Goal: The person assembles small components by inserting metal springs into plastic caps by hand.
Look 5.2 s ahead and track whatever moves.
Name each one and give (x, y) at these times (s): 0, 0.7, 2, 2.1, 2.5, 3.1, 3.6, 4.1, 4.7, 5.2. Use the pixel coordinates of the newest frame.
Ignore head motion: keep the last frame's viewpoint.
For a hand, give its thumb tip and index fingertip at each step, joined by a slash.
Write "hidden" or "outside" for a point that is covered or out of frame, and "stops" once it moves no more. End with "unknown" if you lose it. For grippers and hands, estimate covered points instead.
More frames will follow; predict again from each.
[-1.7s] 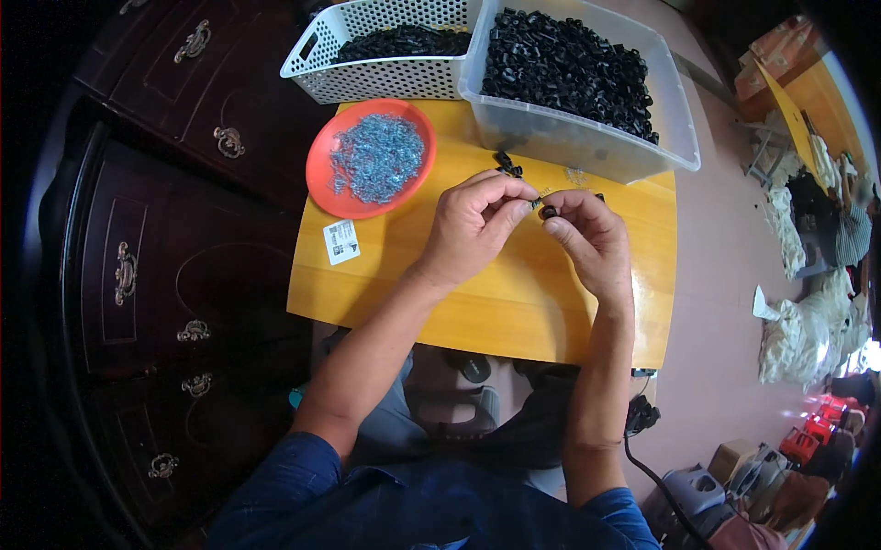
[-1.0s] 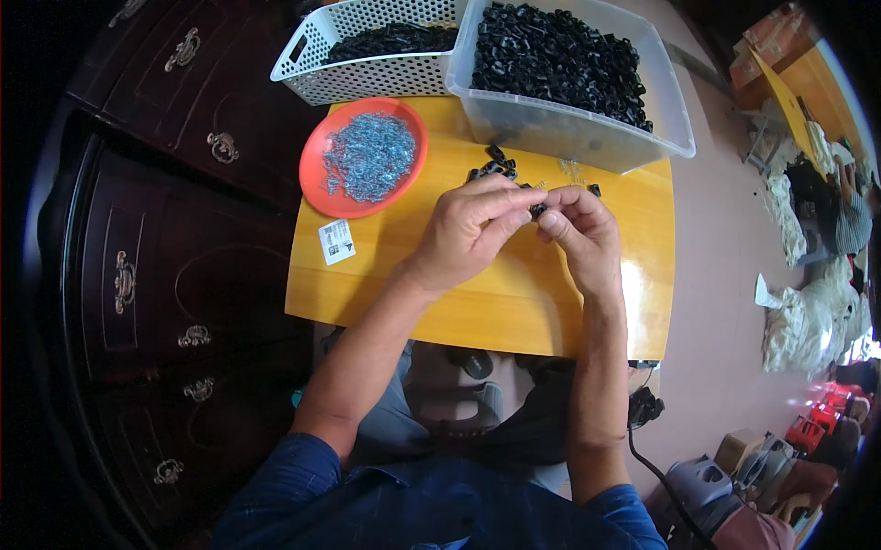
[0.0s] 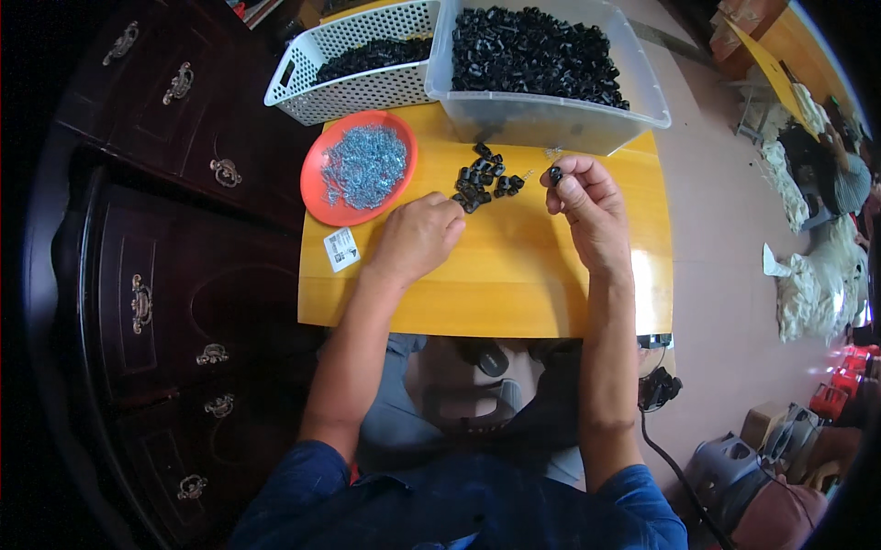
black plastic cap: (555, 175) (493, 405) (449, 465) (443, 460) (439, 435) (419, 378) hidden hidden hidden hidden
left hand: (459, 226)/(455, 220) (434, 394)/(445, 389) (438, 460)/(442, 456) (434, 454)/(437, 450) (428, 439)/(430, 435) (414, 403)/(407, 370) (406, 445)/(400, 439) (417, 466)/(414, 461) (429, 469)/(425, 460) (438, 468)/(434, 460)
right hand: (564, 180)/(559, 169) (503, 413)/(499, 396) (464, 472)/(463, 468) (457, 469)/(456, 465) (447, 433)/(447, 430) (431, 377)/(421, 366) (410, 433)/(408, 433) (418, 453)/(417, 451) (427, 459)/(429, 456) (434, 461)/(436, 460)

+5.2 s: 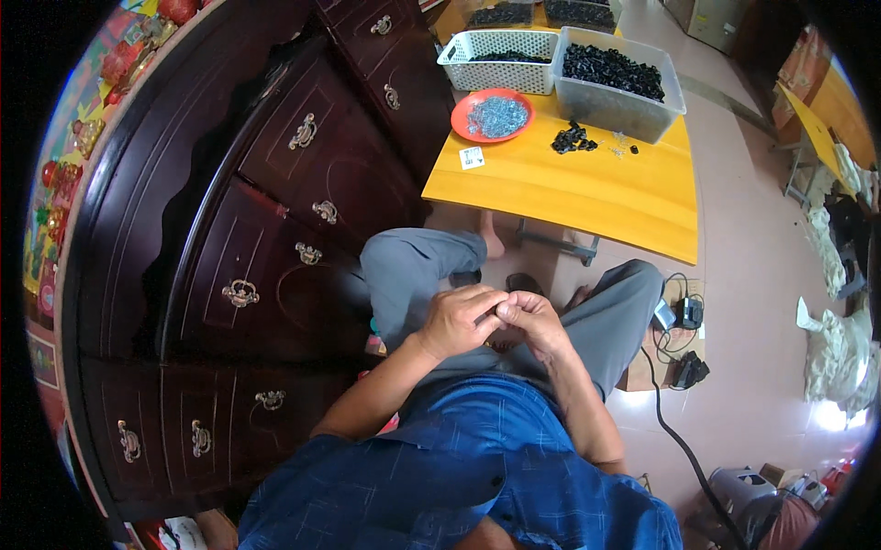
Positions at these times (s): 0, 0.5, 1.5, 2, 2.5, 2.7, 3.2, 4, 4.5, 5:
left hand: (502, 317)/(505, 297) (463, 195)/(473, 195) (476, 235)/(485, 200) (473, 237)/(481, 202) (505, 324)/(508, 316) (506, 339)/(510, 336) (516, 282)/(522, 293) (534, 307)/(543, 287) (503, 332)/(513, 328) (509, 335)/(509, 335)
right hand: (501, 306)/(500, 313) (550, 250)/(547, 247) (568, 231)/(572, 225) (563, 243)/(560, 234) (534, 305)/(528, 296) (528, 293)/(526, 276) (527, 276)/(510, 270) (543, 247)/(513, 243) (566, 255)/(552, 255) (599, 261)/(581, 256)

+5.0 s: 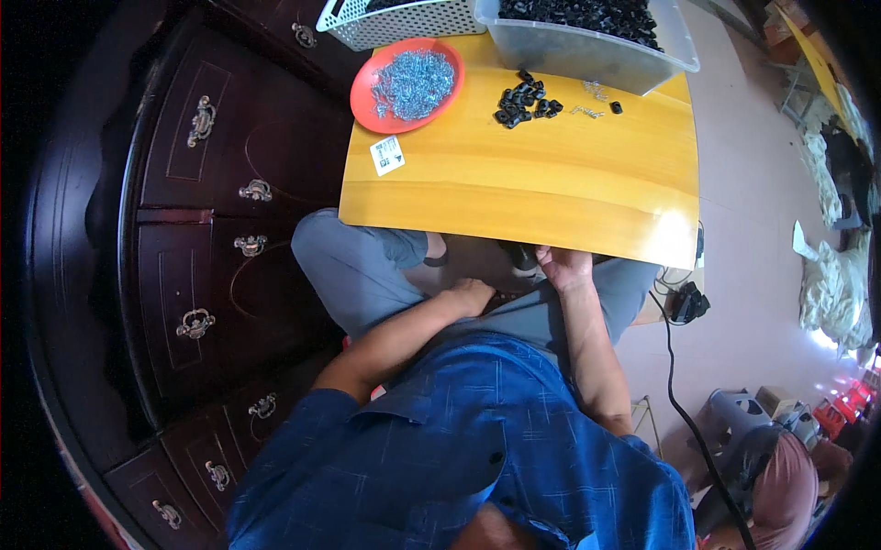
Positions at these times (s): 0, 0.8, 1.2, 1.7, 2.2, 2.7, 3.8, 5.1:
black plastic cap: hidden hidden hidden hidden hidden (556, 123) (536, 187) (518, 165)
left hand: (488, 301)/(488, 298) (473, 291)/(479, 287) (487, 277)/(494, 259) (504, 178)/(506, 164) (554, 115)/(549, 99) (551, 131)/(547, 126) (530, 197)/(537, 186) (513, 169)/(519, 161)
right hand: (575, 219)/(554, 215) (568, 216)/(553, 213) (567, 212)/(553, 207) (532, 289)/(520, 279) (563, 179)/(559, 172) (578, 176)/(579, 168) (545, 181)/(548, 184) (552, 119)/(551, 108)

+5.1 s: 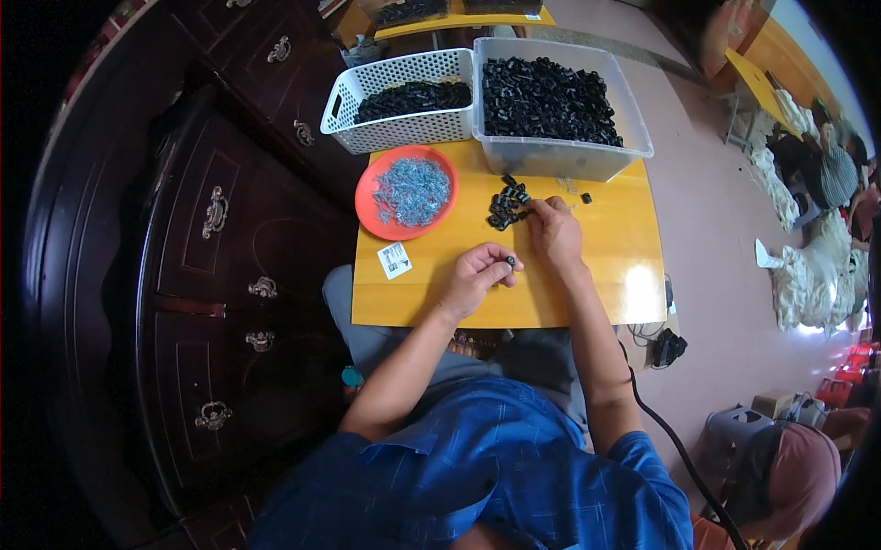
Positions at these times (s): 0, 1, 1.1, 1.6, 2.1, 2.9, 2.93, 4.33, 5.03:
left hand: (507, 265)/(511, 258) (504, 265)/(513, 255) (505, 265)/(514, 256) (509, 269)/(512, 261) (509, 270)/(513, 264) (515, 268)/(514, 265) (515, 268)/(515, 266) (526, 283)/(525, 257) (528, 282)/(523, 266)
right hand: (533, 216)/(531, 205) (532, 261)/(529, 260) (531, 263)/(528, 262) (531, 265)/(529, 264) (531, 264)/(529, 265) (529, 266)/(532, 263) (530, 266)/(532, 264) (530, 268)/(523, 273) (536, 267)/(522, 277)

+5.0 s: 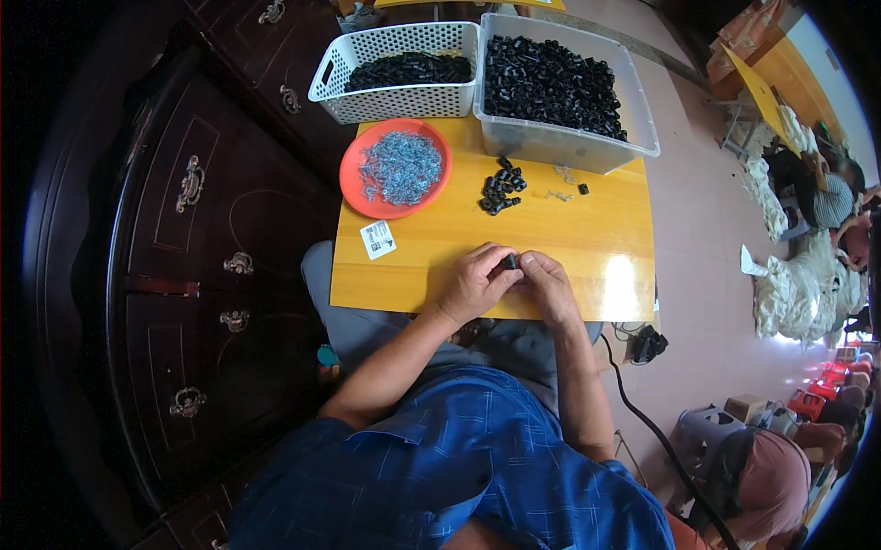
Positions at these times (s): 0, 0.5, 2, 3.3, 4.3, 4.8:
small metal spring: hidden hidden hidden (561, 197) (560, 194) (550, 218)
left hand: (518, 272)/(514, 254) (517, 273)/(514, 255) (508, 261)/(510, 256) (501, 258)/(505, 242) stops
right hand: (526, 256)/(511, 265) (530, 253)/(513, 269) (530, 211)/(527, 198) (515, 256)/(519, 247) (567, 202)/(566, 194) (569, 209)/(574, 206)

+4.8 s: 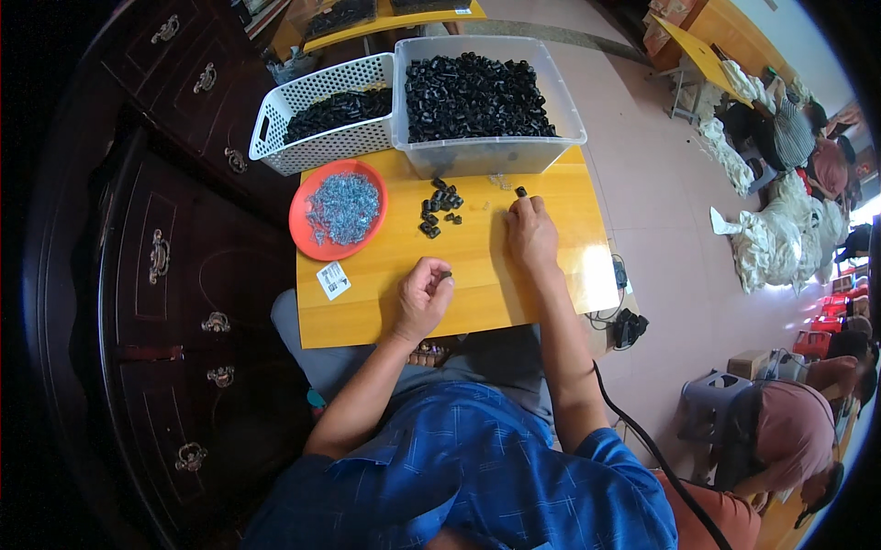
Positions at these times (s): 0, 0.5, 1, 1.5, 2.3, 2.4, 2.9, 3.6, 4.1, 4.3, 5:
small metal spring: (490, 228) (481, 257) (457, 273) (456, 277) (459, 276) (460, 274) (452, 274) hidden hidden hidden hidden
left hand: (448, 281)/(447, 272) (443, 276)/(447, 273) (453, 280)/(455, 269) (453, 278)/(453, 273) (454, 277)/(452, 278) (454, 277)/(453, 278) (454, 276)/(454, 275) (453, 277)/(453, 273) (452, 276)/(456, 271) (451, 275)/(455, 271) (456, 258)/(460, 255)
right hand: (512, 215)/(516, 210) (494, 259)/(497, 254) (468, 276)/(471, 275) (463, 276)/(464, 281) (477, 252)/(477, 254) (480, 246)/(480, 247) (491, 188)/(494, 179) (463, 270)/(460, 278) (460, 277)/(460, 285) (458, 278)/(460, 286) (482, 276)/(482, 281)

